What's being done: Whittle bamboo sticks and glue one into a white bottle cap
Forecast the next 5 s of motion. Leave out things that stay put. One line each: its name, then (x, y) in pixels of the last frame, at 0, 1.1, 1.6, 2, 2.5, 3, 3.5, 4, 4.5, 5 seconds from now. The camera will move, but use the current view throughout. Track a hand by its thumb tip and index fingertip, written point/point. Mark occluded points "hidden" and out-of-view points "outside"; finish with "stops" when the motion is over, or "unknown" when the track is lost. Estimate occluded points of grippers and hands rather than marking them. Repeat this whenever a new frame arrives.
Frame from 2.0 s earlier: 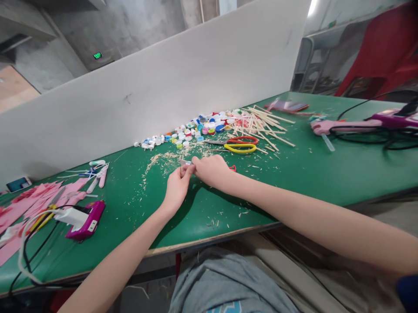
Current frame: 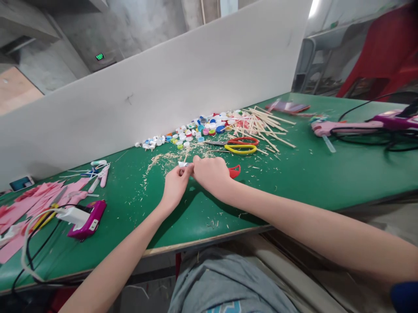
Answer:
whittled bamboo stick: (185, 162) (186, 167) (195, 164) (206, 169) (210, 169) stops
red utility knife: (216, 170) (232, 161) (226, 160) (226, 160) (226, 160) (226, 160) (226, 160) (225, 154) (223, 150) (223, 150)
white bottle cap: hidden hidden hidden hidden hidden hidden (172, 132) (191, 157) (191, 158) (193, 165)
left hand: (193, 163)/(185, 178) (188, 168)/(188, 171) (191, 163)/(192, 165) (201, 162)/(203, 166) (182, 130)/(182, 135) (181, 134)/(180, 136) (172, 129)/(173, 131) (185, 152)/(183, 160) (195, 161)/(194, 159) (195, 169)/(192, 169)
right hand: (193, 166)/(202, 161) (203, 165)/(203, 156) (204, 158)/(209, 161) (210, 161)/(216, 162) (231, 159)/(233, 167) unknown

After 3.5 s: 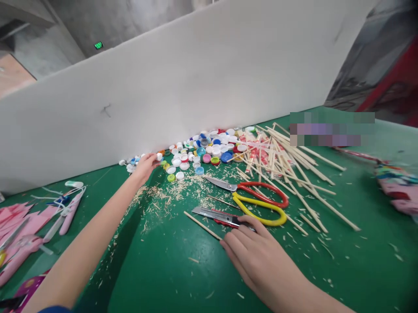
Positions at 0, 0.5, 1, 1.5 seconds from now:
white bottle cap: (159, 156) (177, 211) (176, 213) (178, 229)
left hand: (159, 152)/(160, 155) (167, 204)/(165, 217) (182, 217)/(183, 208) (180, 236)/(177, 230)
right hand: (228, 239)/(233, 252) (226, 254)/(232, 265) (226, 245)/(232, 251) (226, 209)/(228, 204)

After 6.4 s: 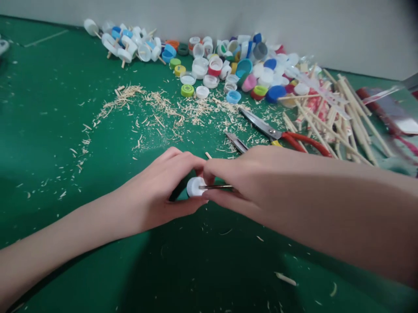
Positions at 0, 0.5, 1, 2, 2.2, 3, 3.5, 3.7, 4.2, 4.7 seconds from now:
whittled bamboo stick: (209, 156) (209, 156) (209, 156) (251, 155) (266, 162) (270, 180) (248, 192) (259, 199) (235, 188) (232, 187)
white bottle cap: (196, 187) (194, 230) (139, 167) (186, 184) (186, 188) (183, 194) (187, 212) (184, 206) (192, 195) (196, 184)
thin metal piercing rod: hidden (218, 227) (306, 173) (265, 156) stops
left hand: (198, 192)/(205, 177) (196, 220)/(208, 221) (154, 167)/(145, 175) (202, 201)/(195, 183) (202, 205)/(194, 184) (201, 206)/(185, 193) (204, 214)/(186, 214) (200, 207)/(180, 211) (214, 219)/(194, 185) (201, 196)/(203, 173)

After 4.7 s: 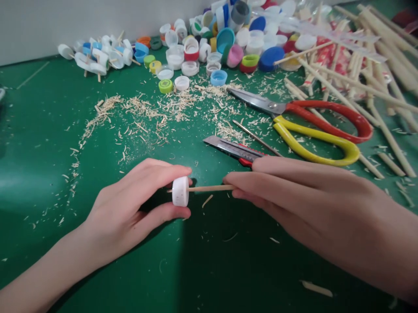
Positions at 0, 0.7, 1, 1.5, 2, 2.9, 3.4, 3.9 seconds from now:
whittled bamboo stick: (221, 188) (207, 193) (205, 194) (205, 208) (199, 225) (200, 227) (248, 206) (235, 214)
white bottle cap: (180, 191) (183, 196) (182, 197) (194, 212) (188, 226) (178, 226) (127, 204) (167, 203)
left hand: (187, 204)/(188, 177) (189, 204)/(192, 186) (189, 206)/(192, 186) (192, 216)/(207, 195) (194, 222)/(200, 214) (184, 224)/(189, 219) (129, 188)/(138, 190) (167, 214)/(184, 187)
right hand: (252, 190)/(239, 191) (239, 198)/(220, 194) (235, 203)/(220, 204) (215, 213)/(213, 218) (223, 226)/(217, 236) (227, 232)/(219, 241) (274, 212)/(265, 211) (263, 223)/(260, 227)

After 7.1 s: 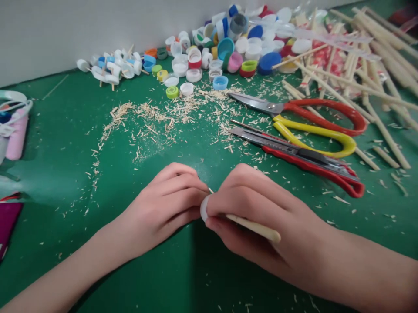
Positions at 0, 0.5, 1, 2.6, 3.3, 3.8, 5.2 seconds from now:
whittled bamboo stick: (238, 221) (232, 245) (233, 233) (265, 178) (240, 186) (229, 199) (219, 189)
white bottle cap: (206, 209) (199, 219) hidden (210, 209) (187, 197) (189, 204) (184, 195)
left hand: (203, 209)/(209, 208) (194, 208)/(199, 212) (197, 203)/(204, 204) unknown
right hand: (214, 216)/(210, 218) (197, 216)/(199, 219) (198, 204)/(195, 203) (218, 179)/(204, 214) (233, 174)/(246, 208) (222, 201)/(233, 224) (231, 192)/(228, 189)

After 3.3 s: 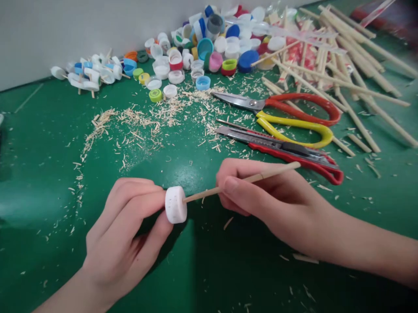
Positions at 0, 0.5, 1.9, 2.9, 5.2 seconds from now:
whittled bamboo stick: (225, 188) (217, 201) (207, 192) (195, 204) (198, 154)
white bottle cap: (176, 204) (178, 211) (173, 202) (184, 208) (180, 161)
left hand: (166, 204)/(174, 203) (168, 210)/(180, 210) (169, 199)/(171, 203) (206, 217)/(192, 199) (177, 167)/(169, 157)
right hand: (216, 178)/(233, 210) (208, 206)/(222, 227) (217, 195)/(215, 192) (208, 200)/(202, 209) (283, 128)/(298, 114)

